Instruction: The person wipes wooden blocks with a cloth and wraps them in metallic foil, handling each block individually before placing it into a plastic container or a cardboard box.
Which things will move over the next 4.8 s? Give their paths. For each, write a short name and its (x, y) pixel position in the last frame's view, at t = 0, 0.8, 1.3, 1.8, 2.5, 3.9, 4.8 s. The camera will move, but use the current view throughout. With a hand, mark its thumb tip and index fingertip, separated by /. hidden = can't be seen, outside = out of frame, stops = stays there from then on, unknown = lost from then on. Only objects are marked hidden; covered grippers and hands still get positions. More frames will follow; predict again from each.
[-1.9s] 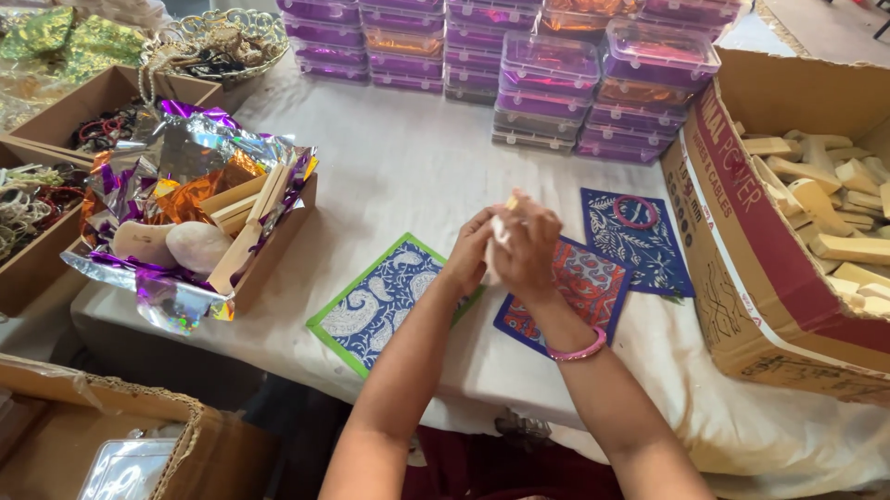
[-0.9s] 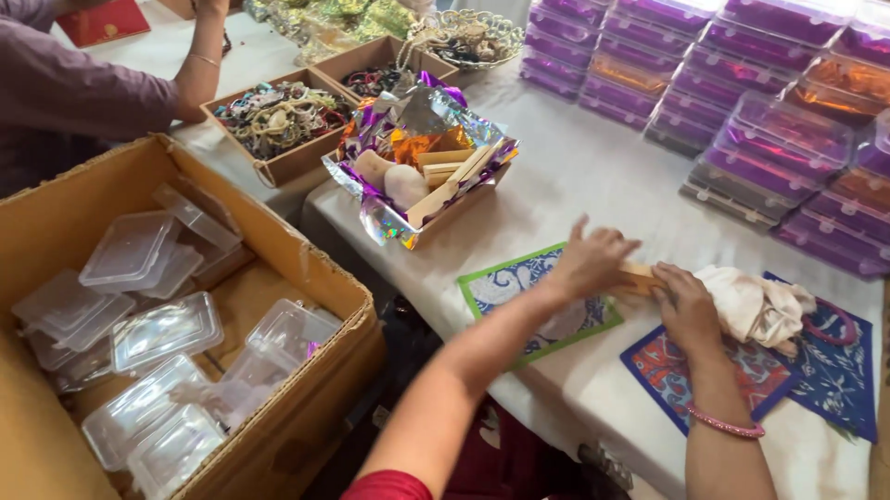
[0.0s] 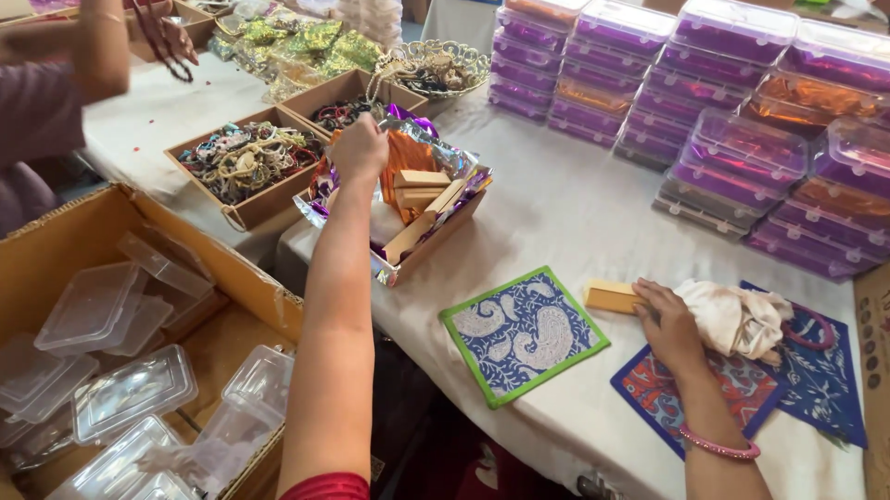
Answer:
wooden block: (615, 297) (619, 297) (660, 290) (695, 283) (645, 322) (640, 306) hidden
orange and silver foil sheet: (405, 156) (539, 188) (647, 289) (661, 295) (658, 307) (660, 303) (650, 299)
left hand: (383, 131)/(374, 133) (581, 203)/(574, 200) (614, 352)/(620, 347) (647, 346)/(663, 332) (631, 336)/(645, 294) (630, 327)/(625, 312) (621, 305)/(617, 297)
right hand: (637, 307)/(635, 284) (622, 317)/(634, 295) (664, 309)/(690, 291) (689, 306)/(716, 292) (651, 337)/(657, 314) (636, 336)/(645, 333) (628, 334)/(636, 311)

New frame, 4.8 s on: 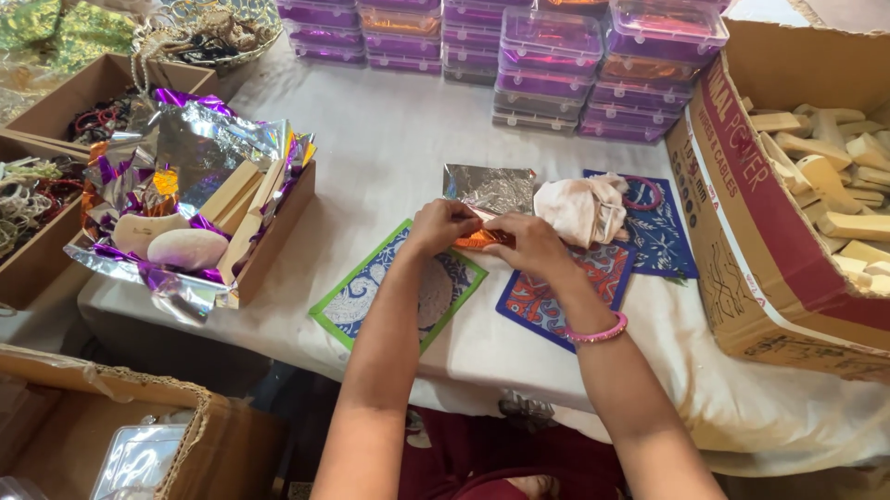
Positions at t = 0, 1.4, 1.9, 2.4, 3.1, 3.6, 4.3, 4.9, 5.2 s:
left hand: (477, 224)/(472, 219) (483, 245)/(470, 221) (472, 217)/(469, 216) (467, 214)/(466, 215) (479, 221)/(464, 214) (478, 210)/(465, 208) (474, 218)/(463, 213) (473, 224)/(471, 208) (475, 229)/(476, 199)
right hand: (487, 250)/(487, 226) (500, 215)/(503, 214) (498, 213)/(504, 213) (494, 247)/(496, 219) (501, 220)/(509, 216) (501, 215)/(508, 210) (501, 216)/(502, 205) (494, 230)/(494, 206) (497, 230)/(500, 215)

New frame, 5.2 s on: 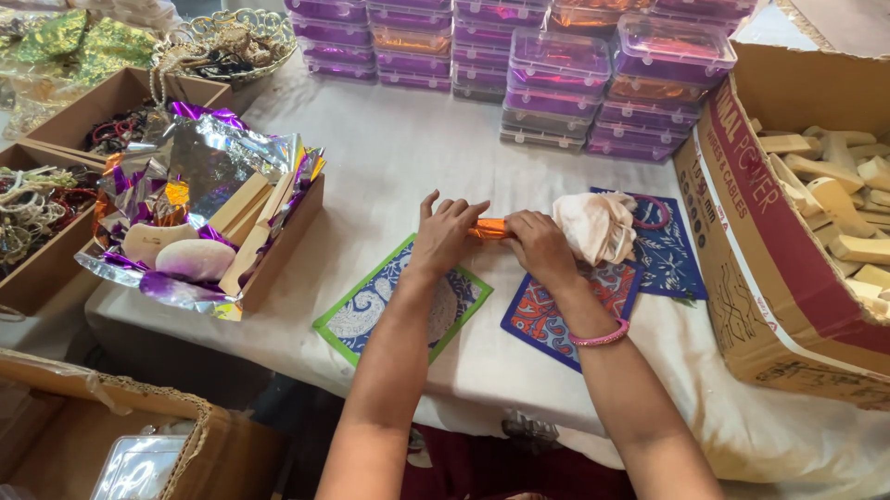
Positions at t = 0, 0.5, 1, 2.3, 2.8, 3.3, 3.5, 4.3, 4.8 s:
orange and silver foil sheet: (488, 228) (487, 220) (489, 226) (489, 226) (489, 225) (489, 224) (491, 224) (526, 201) (528, 200)
left hand: (483, 242)/(485, 211) (462, 220)/(464, 214) (488, 234)/(491, 220) (491, 235)/(488, 215) (493, 236)/(492, 219) (492, 230)/(492, 214) (490, 229)/(491, 213) (500, 245)/(501, 225) (291, 214)/(295, 208)
right hand: (504, 243)/(508, 228) (521, 229)/(509, 215) (513, 234)/(498, 219) (508, 233)/(497, 211) (506, 231)/(496, 215) (504, 229)/(498, 213) (507, 230)/(498, 212) (534, 210)/(528, 200) (536, 203)/(534, 194)

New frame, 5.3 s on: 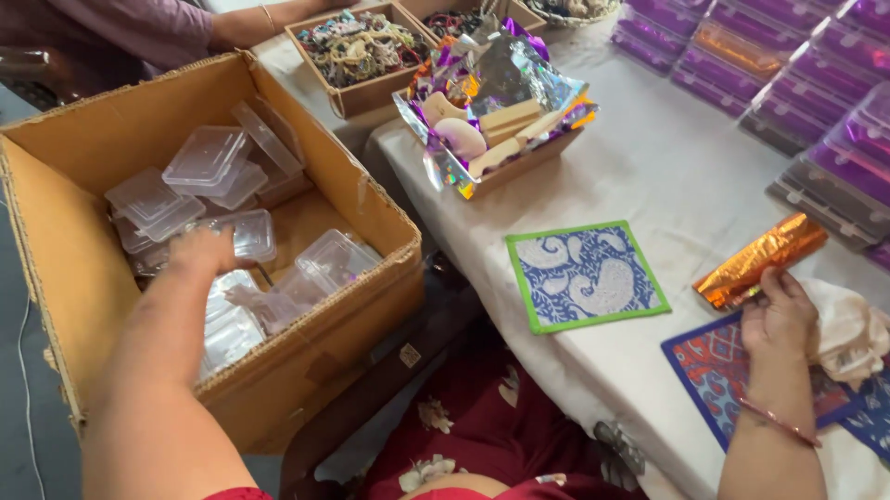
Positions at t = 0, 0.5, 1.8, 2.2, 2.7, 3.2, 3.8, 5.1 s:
orange and silver foil sheet: (761, 260) (755, 265) (851, 265) (886, 251) outside outside (832, 193) (786, 204)
clear plastic container: (229, 303) (206, 286) (796, 199) (770, 212) (793, 208) (833, 241) (805, 221) (784, 212)
left hand: (259, 268)/(229, 226) (288, 255)/(272, 258) (697, 190)/(726, 138) (688, 246)/(686, 177) (693, 257)/(717, 175) (685, 294)/(745, 224) (692, 290)/(711, 196) (680, 261)/(686, 196)
right hand: (768, 269)/(774, 260) (777, 286)/(784, 279) (782, 268)/(782, 263) (808, 274)/(809, 267) (804, 276)/(803, 265) outside (761, 270)/(768, 247) (709, 291)/(723, 278)

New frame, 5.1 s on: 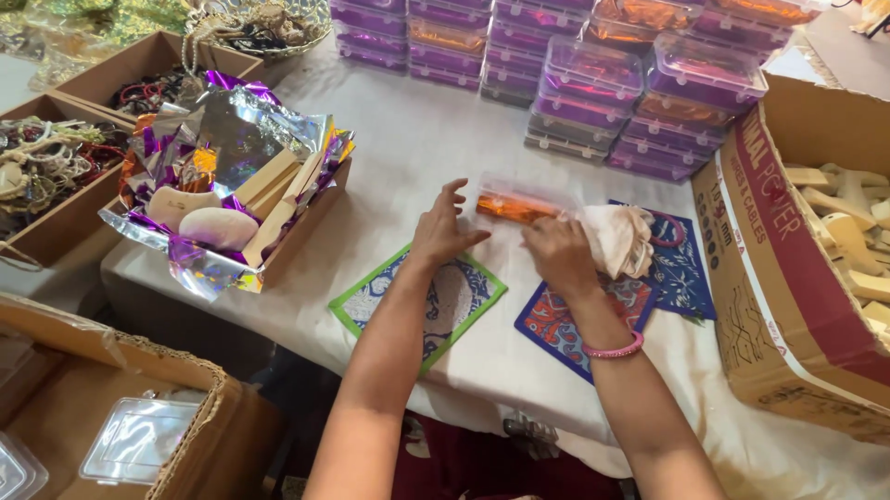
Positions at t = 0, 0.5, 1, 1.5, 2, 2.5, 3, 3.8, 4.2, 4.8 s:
white cloth: (617, 239) (617, 239) (617, 239) (617, 239) (617, 239) (617, 239) (617, 239) (579, 188) (521, 183) (542, 192)
orange and silver foil sheet: (517, 208) (508, 153) stops
clear plastic container: (520, 211) (510, 156) stops
wooden block: hidden hidden hidden hidden hidden (636, 177) (554, 158) (491, 202) (497, 233) (510, 240)
wooden block: hidden hidden hidden hidden hidden (624, 188) (546, 204) (515, 235) stops
left hand: (486, 237)/(461, 181) (486, 237)/(483, 205) (477, 240)/(469, 214) (366, 289)/(359, 261) (321, 330)/(315, 300) (328, 298)/(325, 269) (480, 208)/(492, 225) (481, 177)/(484, 169) (507, 194)/(516, 190) (523, 215)/(533, 215)
right hand: (518, 251)/(522, 236) (508, 249)/(518, 215) (517, 212)/(530, 216) (663, 70)/(690, 60) (619, 193)/(633, 164) (637, 204)/(631, 184) (547, 218)/(557, 183) (580, 208)/(578, 193) (511, 197)/(517, 181) (534, 198)/(542, 176)

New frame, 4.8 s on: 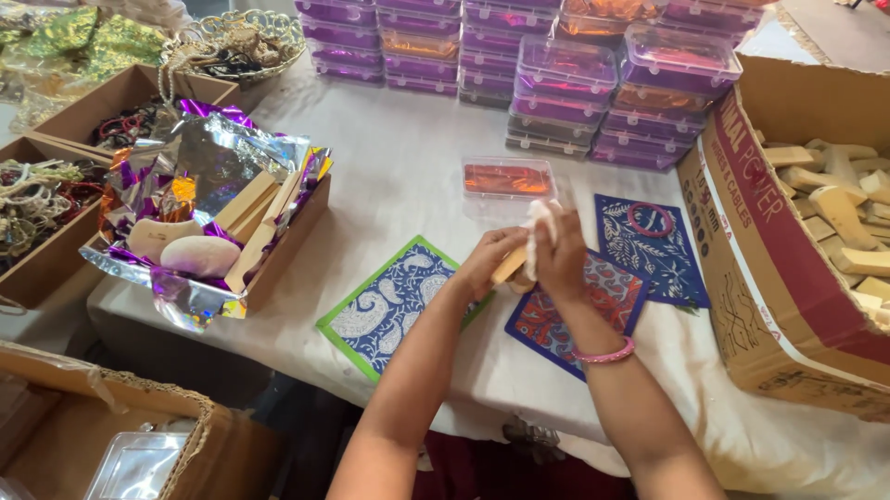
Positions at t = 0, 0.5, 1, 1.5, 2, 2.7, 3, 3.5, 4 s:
white cloth: (542, 222) (546, 213) (525, 235) (493, 248) (506, 235) (560, 217) (494, 244) (488, 242) (498, 245)
wooden block: (510, 262) (512, 255) (499, 270) (517, 217) (515, 230) (514, 250) (512, 233) (510, 207) (476, 222)
left hand: (522, 236)/(532, 234) (518, 231)/(533, 226) (510, 229)/(526, 229) (500, 220)/(511, 209) (506, 224)/(513, 205) (523, 230)/(533, 225) (502, 221)/(512, 209) (493, 221)/(501, 203) (474, 226)/(465, 221)
right hand: (533, 223)/(540, 199) (527, 226)/(542, 199) (509, 240)/(523, 210) (482, 261)/(489, 231) (486, 254)/(493, 225) (551, 210)/(562, 194) (484, 254)/(494, 216) (481, 259)/(487, 222) (494, 264)/(501, 229)

